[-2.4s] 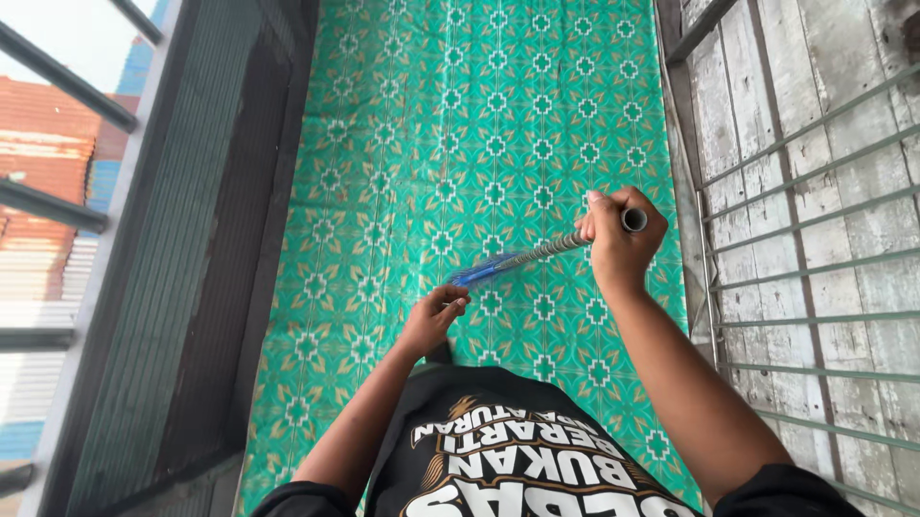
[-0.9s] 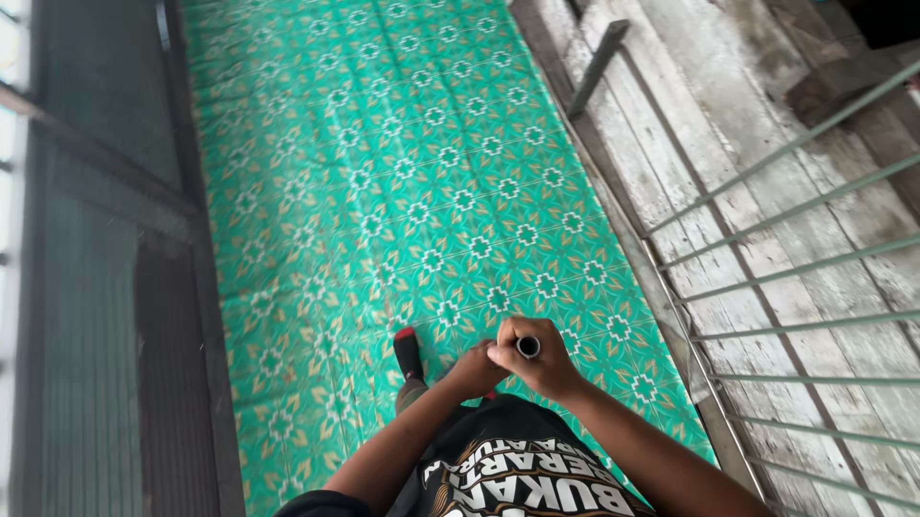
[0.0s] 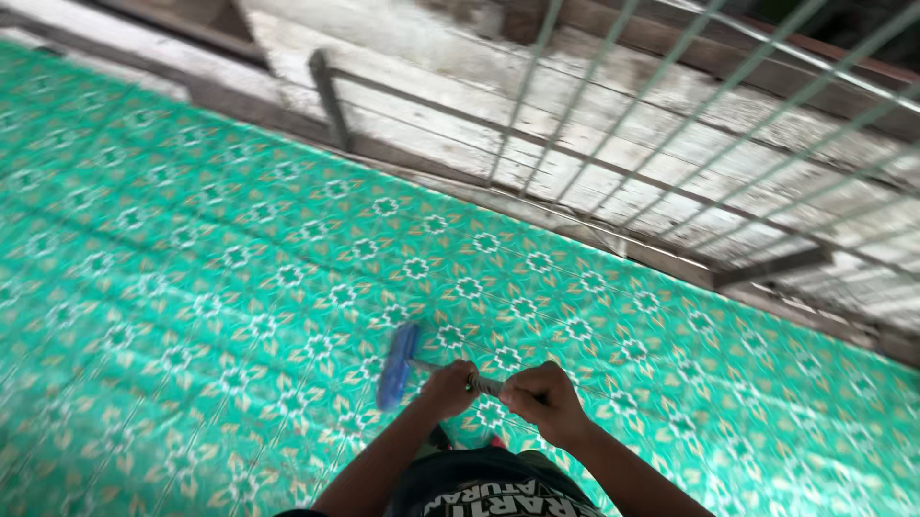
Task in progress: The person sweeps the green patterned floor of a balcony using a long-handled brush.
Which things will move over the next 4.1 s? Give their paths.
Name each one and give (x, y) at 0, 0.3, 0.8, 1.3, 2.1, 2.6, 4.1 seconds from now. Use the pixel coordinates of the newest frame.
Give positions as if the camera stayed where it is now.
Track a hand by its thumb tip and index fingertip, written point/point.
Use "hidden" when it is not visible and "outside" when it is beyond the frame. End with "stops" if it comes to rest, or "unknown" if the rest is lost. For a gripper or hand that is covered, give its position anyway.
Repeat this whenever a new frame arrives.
long-handled blue brush: (448, 375) (477, 393) (548, 450) outside outside outside outside
left hand: (478, 390)/(473, 380) (508, 412)/(501, 401) (569, 468)/(563, 445) outside outside outside outside
right hand: (507, 392)/(527, 414) (532, 409)/(550, 439) (646, 512)/outside outside outside outside outside

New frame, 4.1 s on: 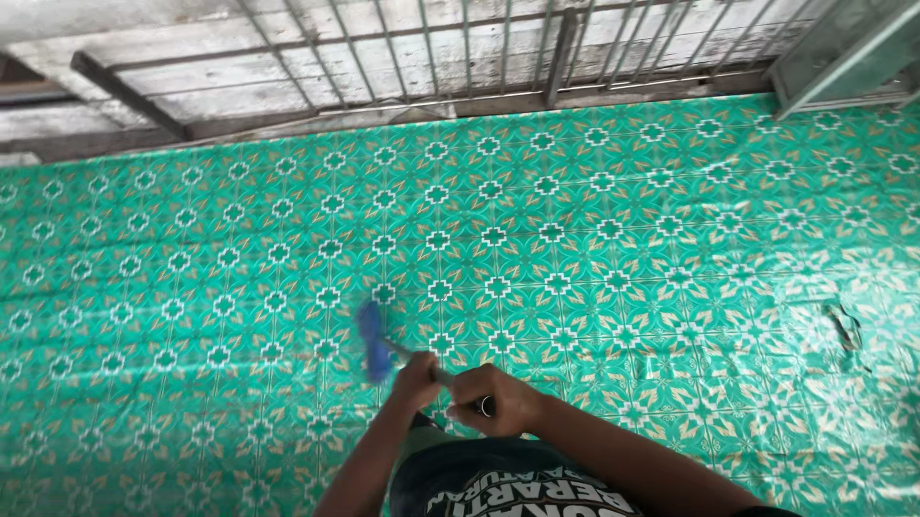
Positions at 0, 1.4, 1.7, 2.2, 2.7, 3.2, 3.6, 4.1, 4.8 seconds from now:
long-handled blue brush: (414, 360) (334, 239) (356, 235) (425, 253) (528, 245) (506, 236) (444, 234) (571, 205) (601, 195)
left hand: (449, 376)/(443, 364) (341, 289)/(340, 272) (353, 282)/(351, 264) (456, 277)/(454, 249) (553, 267)/(551, 257) (518, 266)/(514, 254) (471, 259)/(464, 248) (587, 241)/(586, 232) (622, 226)/(604, 206)
right hand: (456, 411)/(479, 409) (345, 238)/(362, 251) (345, 237)/(365, 242) (422, 268)/(438, 269) (585, 245)/(591, 251) (590, 232)/(591, 238) (522, 219)/(521, 213) (649, 194)/(651, 190) (681, 184)/(672, 186)

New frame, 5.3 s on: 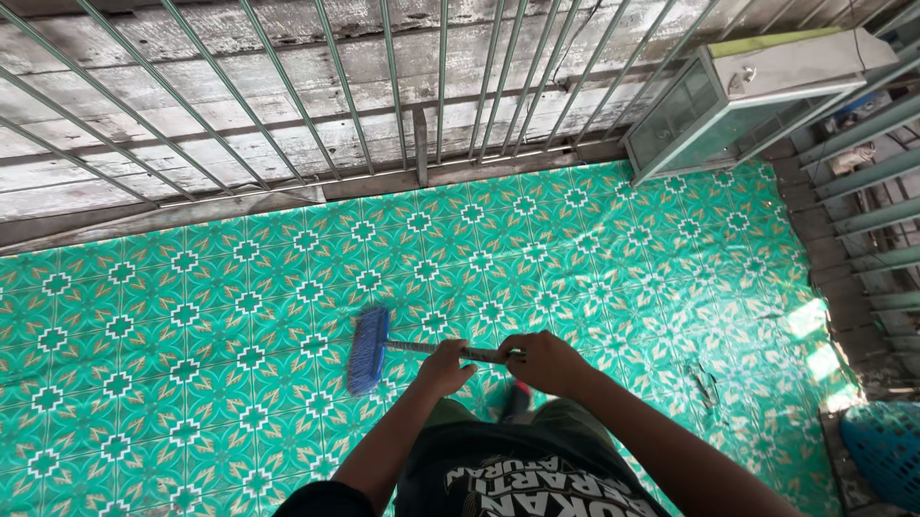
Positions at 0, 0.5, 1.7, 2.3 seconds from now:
long-handled blue brush: (437, 349) (517, 341) (381, 379) (172, 468)
left hand: (474, 369)/(462, 342) (532, 350)/(515, 331) (409, 371)/(388, 361) (279, 497)/(278, 493)
right hand: (511, 365)/(503, 358) (619, 375)/(606, 354) (425, 347)/(421, 340) (112, 424)/(142, 416)

